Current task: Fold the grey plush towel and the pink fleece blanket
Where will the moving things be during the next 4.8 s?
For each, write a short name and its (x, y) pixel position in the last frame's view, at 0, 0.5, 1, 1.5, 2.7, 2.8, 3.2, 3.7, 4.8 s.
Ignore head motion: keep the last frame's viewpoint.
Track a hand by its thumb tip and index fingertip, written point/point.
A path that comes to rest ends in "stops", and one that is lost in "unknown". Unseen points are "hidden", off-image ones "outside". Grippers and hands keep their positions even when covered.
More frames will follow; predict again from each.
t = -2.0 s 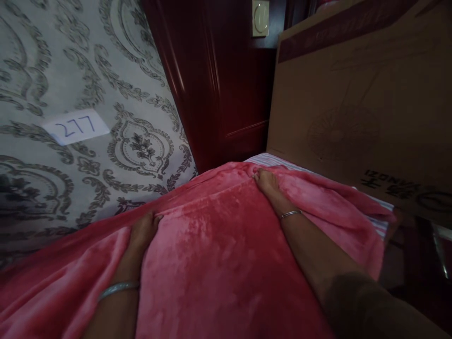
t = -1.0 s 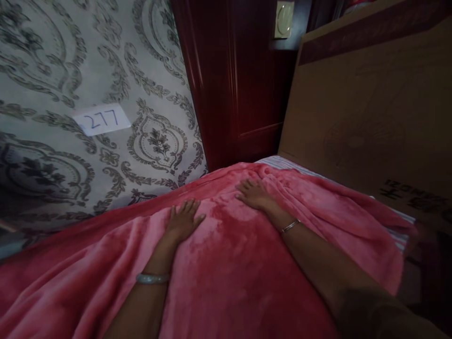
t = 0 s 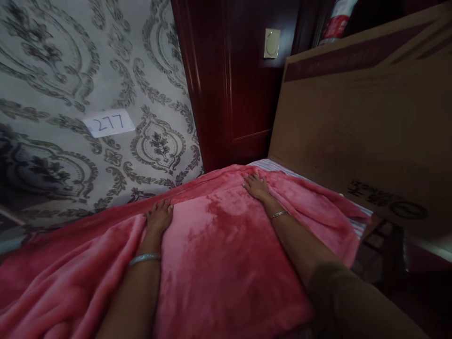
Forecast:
pink fleece blanket: (208, 254) (198, 254) (189, 280) (182, 273) (169, 301) (171, 303) (182, 299) (174, 298) (183, 268)
left hand: (171, 206)/(171, 199) (219, 231)/(217, 216) (187, 263)/(187, 241) outside/(215, 299) outside/(196, 336) outside outside outside (193, 292)/(188, 260)
right hand: (244, 183)/(243, 176) (233, 223)/(230, 208) (289, 227)/(284, 211) (320, 239)/(316, 234) unknown

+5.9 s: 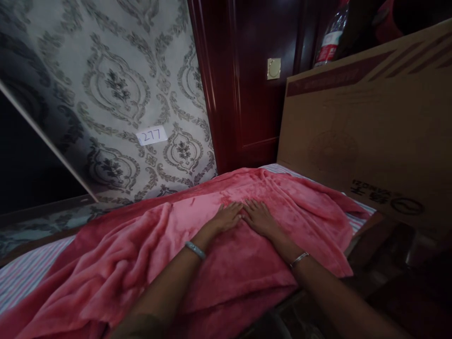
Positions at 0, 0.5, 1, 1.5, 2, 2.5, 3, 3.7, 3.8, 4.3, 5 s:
pink fleece blanket: (208, 247) (215, 244) (208, 251) (199, 255) (207, 247) (210, 238) (221, 237) (218, 236) (217, 238) (210, 242) (199, 242)
left hand: (242, 218)/(243, 207) (219, 200)/(217, 193) (223, 225)/(225, 211) (180, 214)/(175, 209) (211, 213)/(207, 205) (210, 213)/(207, 205) (230, 208)/(226, 199) (192, 198)/(191, 193) (191, 199)/(189, 193) (184, 219)/(180, 211) (180, 218)/(175, 211)
right hand: (241, 215)/(240, 204) (242, 215)/(240, 204) (242, 215)/(241, 205) (242, 215)/(241, 205) (241, 214)/(240, 204) (255, 194)/(256, 187) (263, 192)/(259, 185) (262, 191)/(259, 186) (263, 191)/(259, 186) (263, 192)/(260, 186) (265, 192)/(263, 186)

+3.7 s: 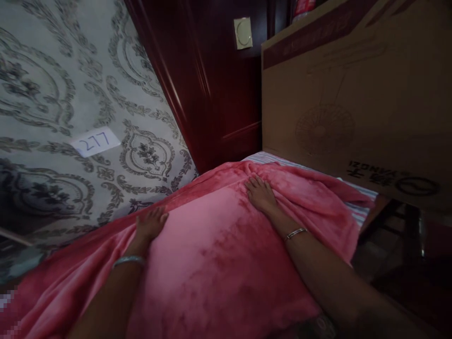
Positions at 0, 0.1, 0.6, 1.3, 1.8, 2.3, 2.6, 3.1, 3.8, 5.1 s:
pink fleece blanket: (201, 256) (200, 261) (190, 268) (176, 275) (174, 282) (158, 306) (173, 285) (153, 307) stops
left hand: (168, 212)/(168, 204) (165, 214)/(163, 206) (157, 242)/(154, 231) (152, 242)/(147, 232) (152, 239)/(148, 231) (260, 251)/(255, 227) (168, 248)/(165, 236) (209, 297)/(212, 263) (223, 300)/(224, 296) (176, 331)/(185, 287)
right hand: (249, 190)/(244, 183) (249, 190)/(245, 183) (250, 190)/(246, 183) (252, 191)/(249, 183) (273, 216)/(269, 201) stops

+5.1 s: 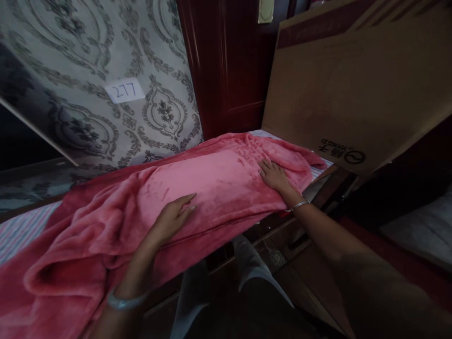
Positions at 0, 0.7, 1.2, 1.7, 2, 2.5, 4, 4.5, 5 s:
pink fleece blanket: (180, 196) (180, 195) (178, 191) (183, 190) (188, 188) (187, 188) (206, 172) (210, 170) (200, 190)
left hand: (195, 205)/(197, 195) (205, 206)/(204, 192) stops
right hand: (260, 170)/(258, 162) (262, 169)/(264, 156) (286, 176)/(285, 178) (288, 178)/(289, 180) (292, 173)/(289, 175) (295, 180)/(296, 181) (294, 186)/(286, 188) (295, 185)/(289, 188) (235, 174)/(229, 169)

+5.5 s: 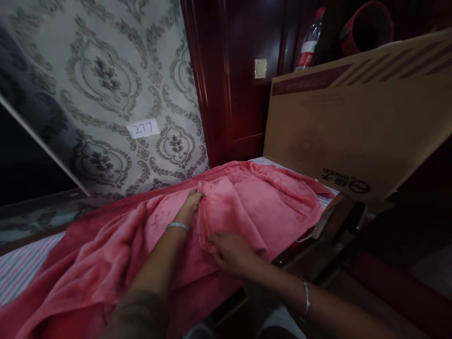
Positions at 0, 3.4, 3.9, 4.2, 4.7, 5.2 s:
pink fleece blanket: (187, 240) (187, 239) (195, 235) (200, 227) (238, 211) (239, 216)
left hand: (209, 191)/(206, 189) (173, 239)/(163, 215) (200, 193)/(203, 182) (198, 196)/(200, 191) (242, 159)/(239, 156) (246, 172)/(243, 171)
right hand: (213, 253)/(207, 248) (243, 253)/(231, 230) (242, 261)/(227, 236) (243, 257)/(228, 237) (327, 180)/(316, 173) (329, 192)/(327, 180)

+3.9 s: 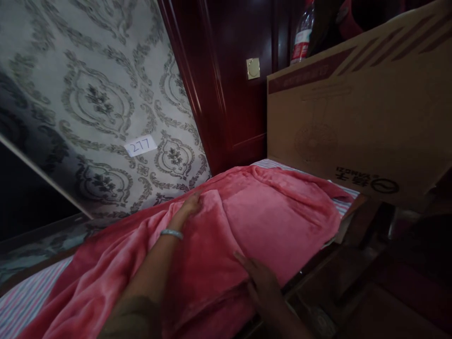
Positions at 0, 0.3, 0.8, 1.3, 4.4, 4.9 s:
pink fleece blanket: (198, 254) (203, 245) (243, 225) (245, 229) hidden (222, 262)
left hand: (202, 206)/(205, 194) (201, 209)/(202, 203) (244, 165)/(241, 162) (250, 178)/(247, 177) unknown
right hand: (251, 285)/(233, 255) (251, 281)/(232, 257) (342, 184)/(328, 176) (348, 196)/(344, 181) unknown

